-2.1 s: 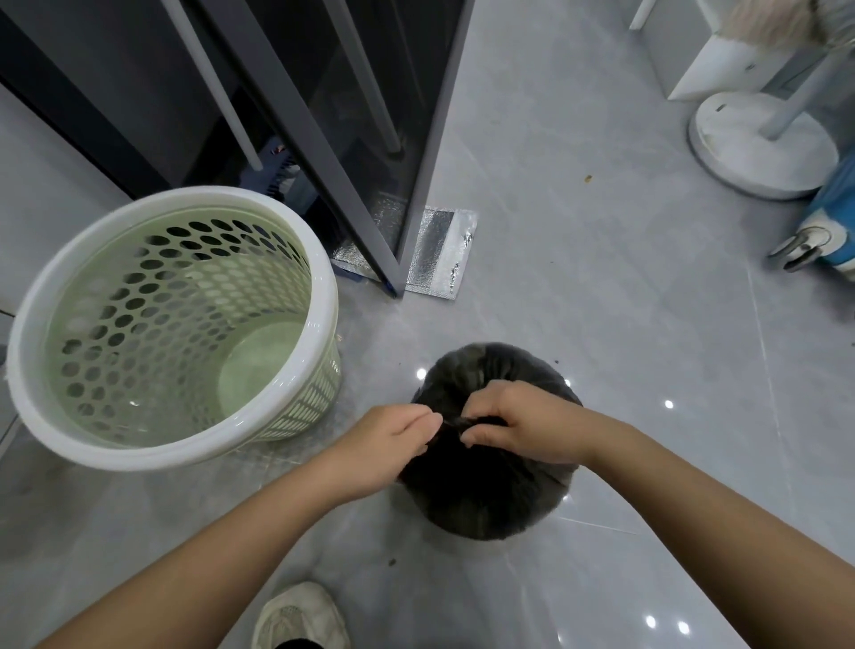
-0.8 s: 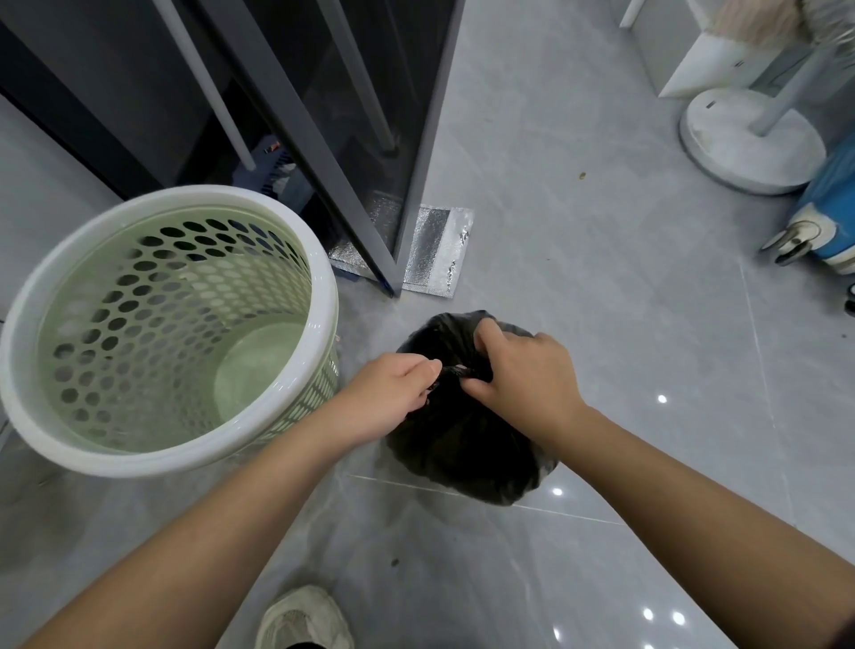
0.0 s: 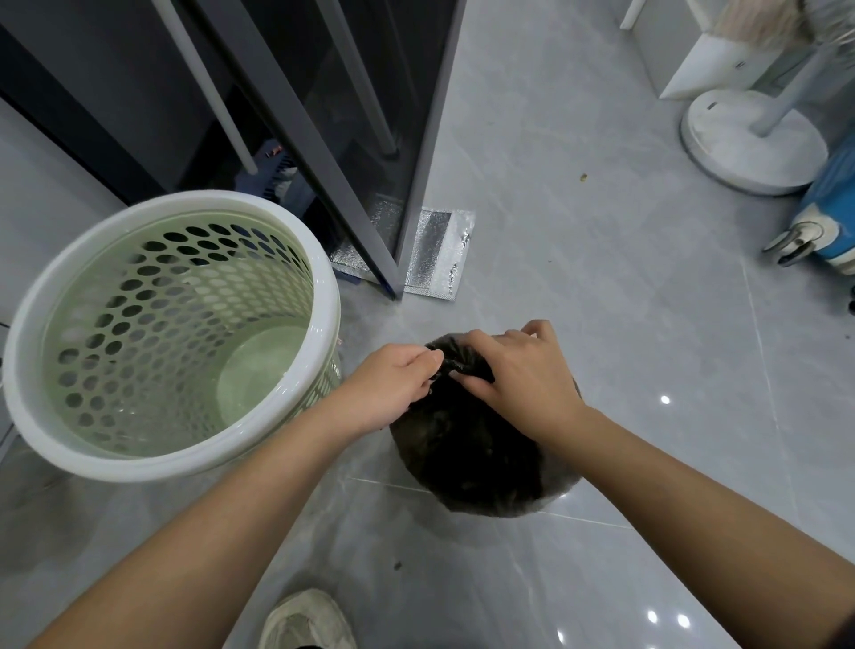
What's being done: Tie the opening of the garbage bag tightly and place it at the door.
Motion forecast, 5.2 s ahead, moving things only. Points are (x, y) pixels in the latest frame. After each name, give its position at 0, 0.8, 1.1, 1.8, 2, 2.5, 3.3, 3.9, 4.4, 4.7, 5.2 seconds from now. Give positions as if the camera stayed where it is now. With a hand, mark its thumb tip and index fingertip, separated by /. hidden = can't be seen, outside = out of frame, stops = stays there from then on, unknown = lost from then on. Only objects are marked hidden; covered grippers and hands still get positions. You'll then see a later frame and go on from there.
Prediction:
full black garbage bag with gathered top: (481, 431) (465, 442) (464, 386) (481, 417) (466, 423) (468, 410) (468, 409) (437, 444) (442, 453) (456, 461) (468, 488)
left hand: (439, 352)/(428, 377) (429, 352)/(413, 379) (430, 351)/(413, 380) (425, 350)/(408, 378) (431, 346)/(416, 375) (416, 355)/(409, 389) (455, 462)/(429, 466) (473, 370)/(507, 361) (474, 386)/(502, 384) (470, 409)/(482, 398) (469, 377)/(473, 389)
right hand: (454, 372)/(469, 351) (452, 379)/(483, 368) (453, 377)/(487, 378) (443, 371)/(474, 362) (448, 368)/(468, 369) (460, 360)/(465, 373) (479, 397)/(463, 417) (520, 462)/(512, 469) (494, 439)/(504, 453) (499, 439)/(500, 450) (475, 425)/(457, 431)

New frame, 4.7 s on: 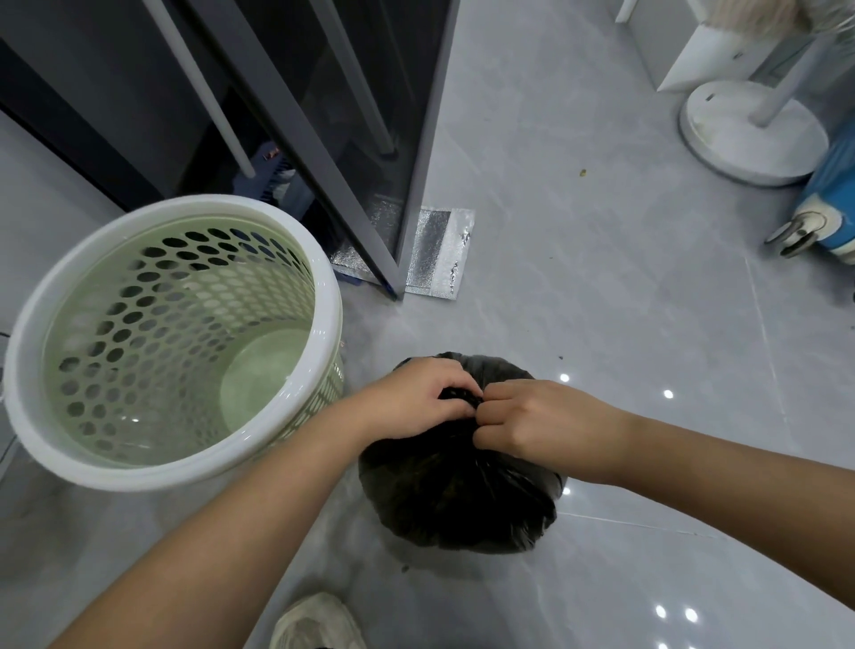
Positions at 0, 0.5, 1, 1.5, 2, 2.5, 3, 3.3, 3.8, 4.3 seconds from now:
full black garbage bag with gathered top: (460, 459) (472, 486) (458, 434) (468, 396) (476, 430) (461, 388) (474, 405) (473, 416) (492, 398) (493, 409)
left hand: (473, 406)/(485, 395) (471, 374)/(475, 386) (454, 352)/(456, 374) (450, 355)/(461, 329) (459, 363)/(464, 368) (460, 355)/(450, 375) (471, 375)/(491, 332) (488, 381)/(482, 352) (466, 364)/(465, 383) (461, 363)/(466, 379)
right hand: (503, 436)/(504, 447) (478, 423)/(460, 429) (479, 390)/(470, 386) (486, 375)/(472, 351) (483, 374)/(470, 359) (484, 370)/(471, 361) (490, 364)/(477, 373) (490, 367)/(478, 375) (490, 376)/(476, 362) (496, 369)/(486, 365)

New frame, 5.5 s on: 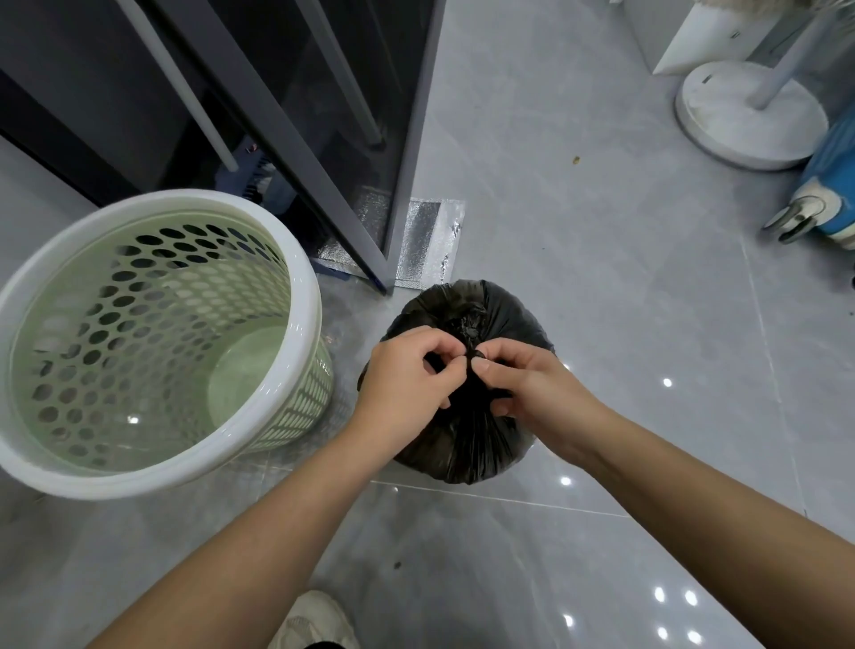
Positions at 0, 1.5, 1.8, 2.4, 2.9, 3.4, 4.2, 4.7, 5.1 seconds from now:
full black garbage bag with gathered top: (462, 384) (456, 388) (483, 370) (525, 351) hidden hidden hidden hidden hidden
left hand: (461, 358)/(467, 359) (465, 352)/(474, 348) (470, 341)/(482, 338) (478, 343)/(478, 339) unknown
right hand: (469, 365)/(468, 372) (481, 368)/(483, 354) (475, 362)/(483, 355) (515, 333)/(513, 341) unknown

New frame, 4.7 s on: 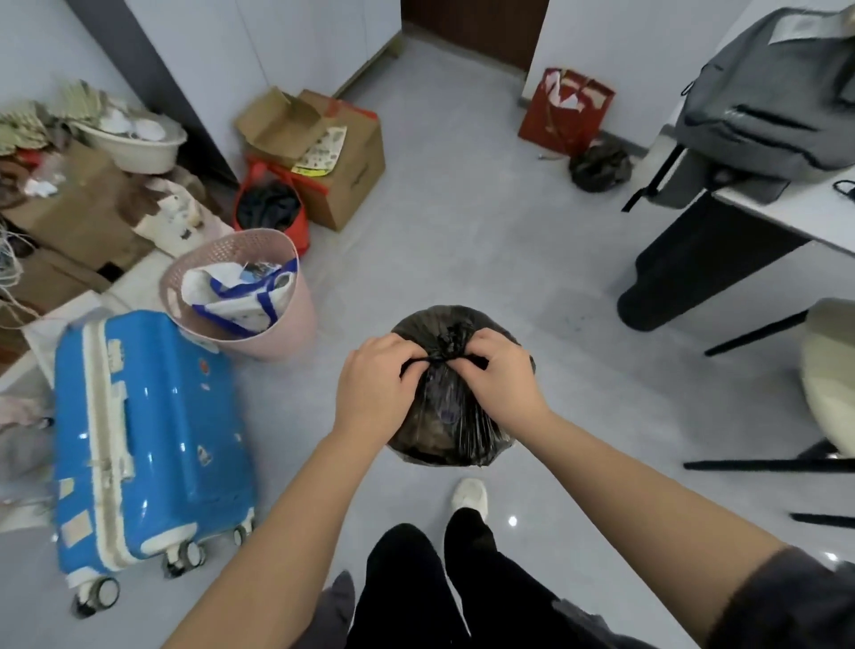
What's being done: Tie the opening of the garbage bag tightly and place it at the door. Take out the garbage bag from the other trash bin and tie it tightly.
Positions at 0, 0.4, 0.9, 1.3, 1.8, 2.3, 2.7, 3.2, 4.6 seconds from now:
full black garbage bag with gathered top: (454, 385) (490, 212) (536, 103) (574, 66) (563, 115) (552, 146) (544, 153) stops
left hand: (421, 363)/(423, 361) (470, 168)/(470, 169) (525, 60)/(526, 64) (566, 31)/(566, 35) (557, 90)/(559, 95) (548, 125)/(550, 128) (546, 131)/(547, 132) (534, 159)/(540, 133) (566, 24)/(556, 5)
right hand: (451, 359)/(454, 363) (492, 170)/(493, 175) (542, 63)/(544, 68) (579, 38)/(582, 44) (568, 99)/(567, 103) (557, 133)/(557, 137) (551, 140)/(550, 141) (541, 163)/(555, 140) (587, 34)/(598, 11)

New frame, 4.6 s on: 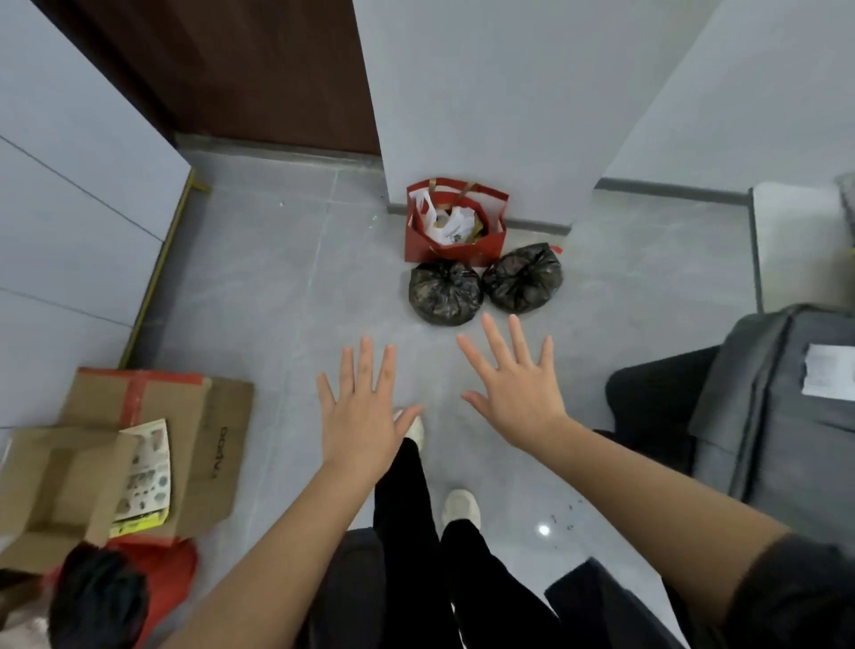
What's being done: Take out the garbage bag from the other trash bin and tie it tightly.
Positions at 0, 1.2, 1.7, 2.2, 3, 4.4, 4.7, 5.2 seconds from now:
left hand: (418, 401)/(386, 345) outside outside outside outside outside outside outside
right hand: (461, 388)/(463, 331) outside outside outside outside outside outside outside

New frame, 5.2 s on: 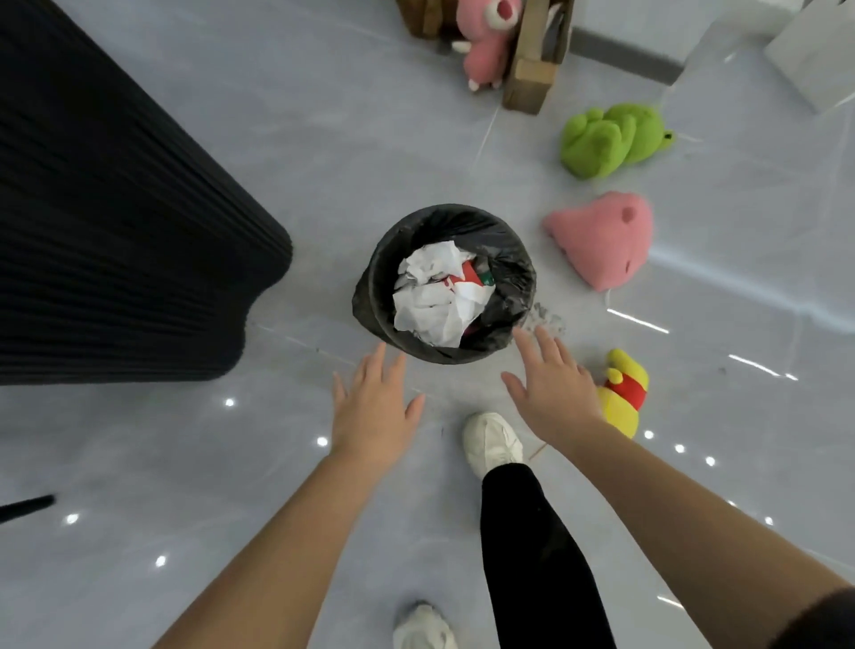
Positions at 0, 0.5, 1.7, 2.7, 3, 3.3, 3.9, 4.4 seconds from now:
black garbage bag with paper waste: (448, 284) (448, 284) (450, 280) (444, 282) (443, 286) (442, 281) (435, 287) (440, 310)
left hand: (417, 389)/(398, 348) (374, 349)/(364, 334) (381, 329)/(387, 329) (360, 310)/(356, 326) (351, 313)/(349, 300) (359, 290)/(367, 317) (350, 281)/(335, 282) (381, 328)/(382, 321)
right hand: (506, 368)/(520, 324) (509, 339)/(513, 320) (504, 347)/(494, 348) (515, 289)/(511, 290) (532, 278)/(526, 279) (496, 251)/(498, 264) (486, 245)/(495, 253) (467, 309)/(485, 321)

